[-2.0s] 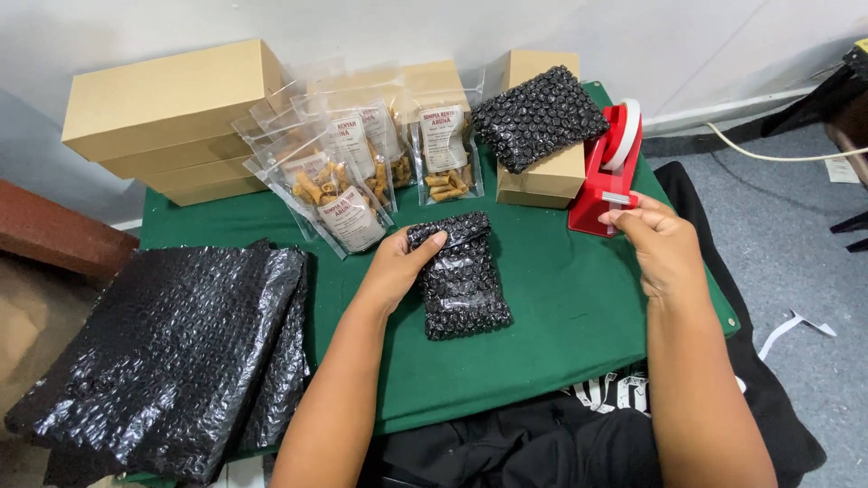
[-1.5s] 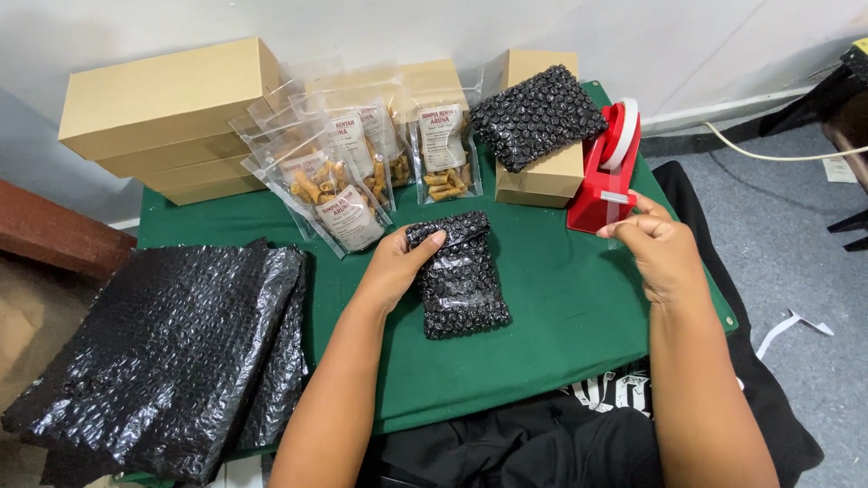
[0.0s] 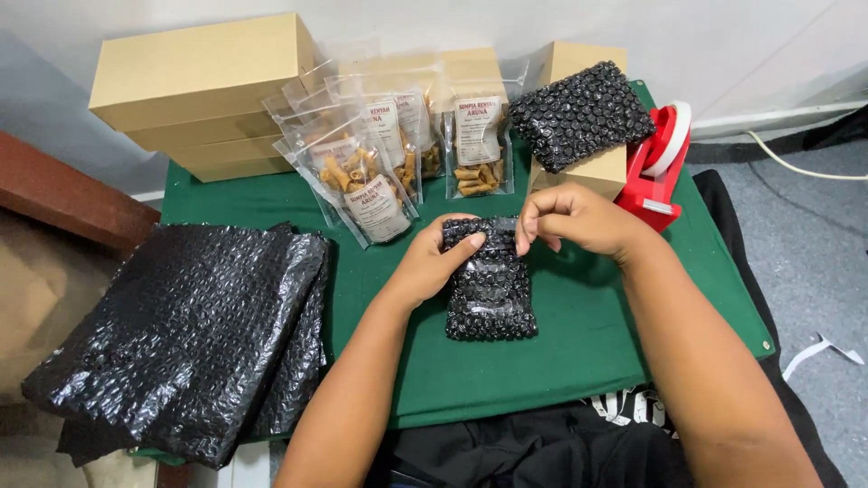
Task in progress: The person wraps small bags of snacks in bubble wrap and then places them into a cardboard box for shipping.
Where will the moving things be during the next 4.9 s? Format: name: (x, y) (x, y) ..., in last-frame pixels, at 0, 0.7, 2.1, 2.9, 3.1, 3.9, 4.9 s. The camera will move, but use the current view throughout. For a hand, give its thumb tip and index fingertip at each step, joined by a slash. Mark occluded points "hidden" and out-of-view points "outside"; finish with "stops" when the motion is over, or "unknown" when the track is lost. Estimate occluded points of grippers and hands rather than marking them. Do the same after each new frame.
strip of clear tape: (505, 226) (506, 237) (503, 244) stops
right hand: (527, 230)/(526, 244) (530, 244)/(530, 259) (522, 243)/(536, 259) (520, 242)/(531, 258) (517, 243)/(533, 258) (513, 240)/(536, 257) (518, 250)/(532, 260)

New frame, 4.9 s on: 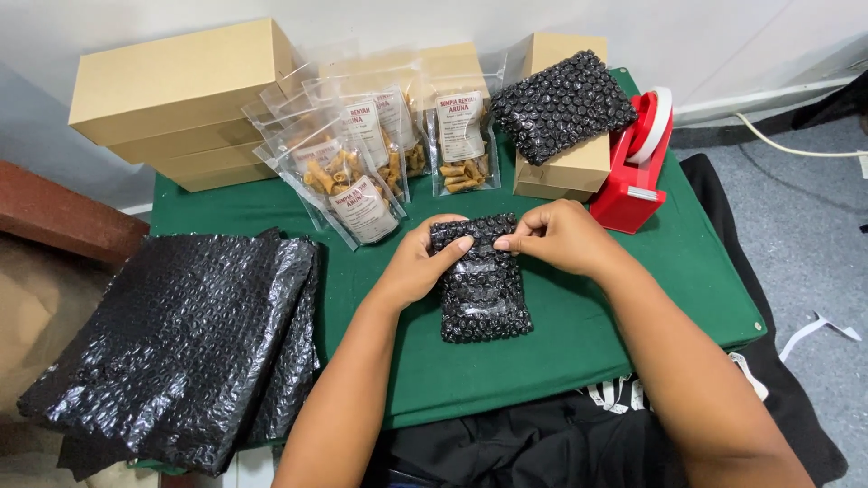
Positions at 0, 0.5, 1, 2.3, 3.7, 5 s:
black bubble-wrapped packet: (481, 279) (480, 275) (476, 270) (488, 246) (468, 203) (457, 199)
left hand: (471, 244)/(470, 224) (464, 239)/(460, 218) (458, 233)/(456, 214) (435, 217)/(446, 204) (442, 244)/(427, 206) (455, 232)/(409, 197)
right hand: (503, 244)/(517, 253) (507, 194)/(520, 247) (522, 227)/(519, 230) (511, 242)/(503, 197) (637, 176)/(617, 171) (650, 209)/(640, 212)

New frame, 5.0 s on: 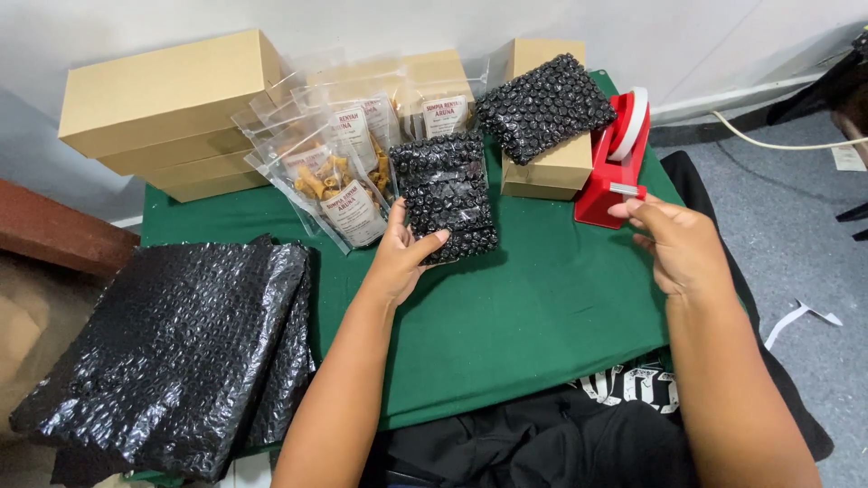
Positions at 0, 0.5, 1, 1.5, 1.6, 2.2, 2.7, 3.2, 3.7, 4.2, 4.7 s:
strip of clear tape: (629, 183) (621, 206) (617, 213) (573, 250) (552, 246) (458, 249) stops
left hand: (444, 231)/(399, 199) (444, 232)/(398, 199) (428, 241)/(411, 211) (432, 241)/(413, 209) (430, 241)/(413, 208) (432, 231)/(417, 200) (429, 229)/(424, 203) (446, 227)/(432, 197) (441, 226)/(427, 198) (442, 224)/(432, 199) (445, 230)/(434, 200)
right hand: (629, 203)/(620, 206) (621, 226)/(609, 224) (610, 233)/(611, 230) (601, 257)/(589, 259) (582, 256)/(567, 264) (478, 252)/(483, 270) (482, 245)/(487, 263) (479, 247)/(490, 266) (485, 241)/(497, 263) (471, 249)/(485, 265) (472, 252)/(488, 268)

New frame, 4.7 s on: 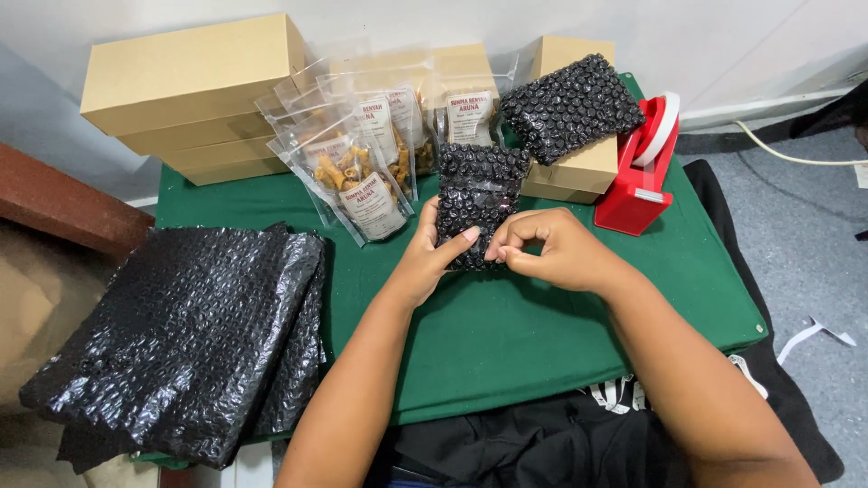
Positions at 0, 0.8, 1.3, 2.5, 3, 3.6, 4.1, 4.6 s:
black bubble-wrapped packet: (479, 206) (476, 202) (462, 190) (460, 187) (464, 189) (439, 180) (444, 183) (449, 189)
strip of clear tape: (484, 244) (490, 240) (486, 231) (484, 221) (499, 201) (497, 205) (495, 209) (492, 214)
left hand: (471, 228)/(459, 197) (474, 237)/(452, 196) (467, 227)/(438, 187) (461, 230)/(430, 188) (465, 233)/(432, 192) (452, 226)/(414, 182) (457, 228)/(410, 179) (452, 230)/(408, 173)
right hand: (499, 252)/(515, 270) (510, 244)/(519, 262) (511, 233)/(519, 249) (506, 224)/(513, 226) (513, 184)/(502, 202) (520, 199)/(516, 177) (516, 200)/(511, 201) (499, 213)/(494, 216)

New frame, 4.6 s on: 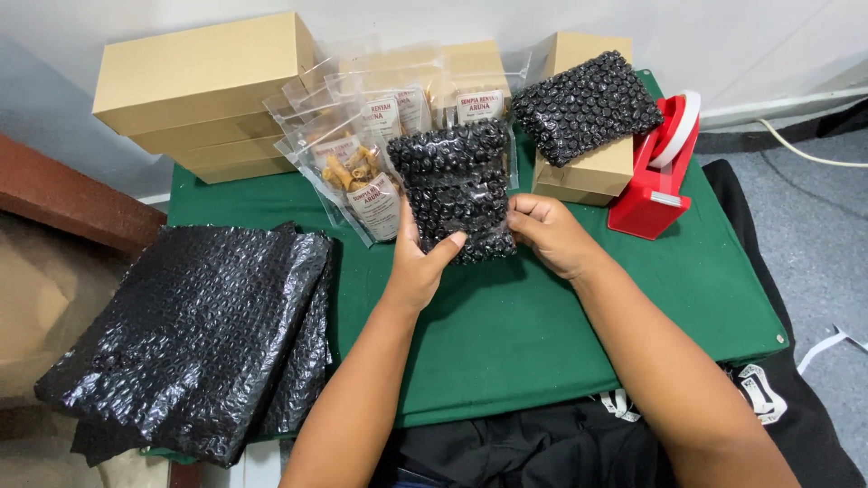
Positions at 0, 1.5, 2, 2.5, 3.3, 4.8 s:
black bubble-wrapped packet: (456, 192) (447, 211) (492, 233) (488, 232) (486, 227) (587, 90)
black bubble-wrapped packet: (587, 107) (587, 107) (587, 107) (587, 107) (587, 107) (587, 130)
left hand: (458, 234)/(414, 176) (420, 214)/(441, 194) (481, 234)/(467, 208) (440, 217)/(428, 209) (431, 223)/(424, 196) (558, 119)/(519, 110)
right hand: (506, 216)/(502, 219) (505, 225)/(509, 193) (530, 200)/(532, 173) (524, 201)/(520, 186) (532, 206)/(522, 188) (640, 66)/(647, 51)

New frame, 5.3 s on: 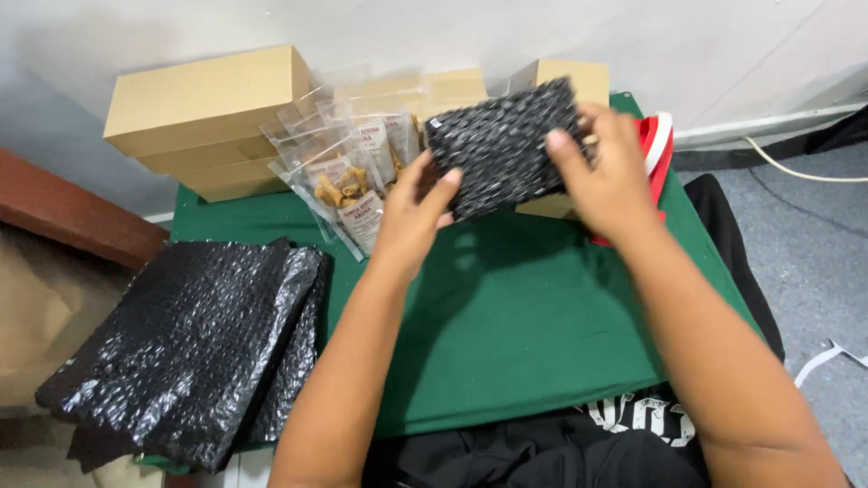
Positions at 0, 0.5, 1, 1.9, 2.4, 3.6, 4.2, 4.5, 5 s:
black bubble-wrapped packet: (506, 146) (382, 238) (366, 263) (334, 264) (332, 269) (350, 237) (378, 217) (364, 219) (366, 207)
black bubble-wrapped packet: (513, 174) (387, 196) (361, 220) (343, 223) (343, 226) (439, 187) (438, 166) stops
clear bag of snacks: (343, 194) (343, 194) (343, 194) (343, 194) (343, 194) (343, 194) (343, 194) (343, 194) (327, 161)
left hand: (455, 174)/(429, 157) (351, 262)/(308, 220) (337, 287)/(264, 228) (298, 273)/(240, 225) (315, 289)/(246, 236) (345, 240)/(330, 196) (365, 198)/(349, 143) (278, 182)/(225, 157) (290, 146)/(271, 126)
right hand: (548, 140)/(575, 114) (429, 243)/(451, 206) (403, 279)/(406, 223) (366, 294)/(400, 195) (401, 255)/(405, 203) (455, 167)/(445, 150) (392, 247)/(401, 204) (395, 261)/(399, 217) (381, 257)/(391, 216)

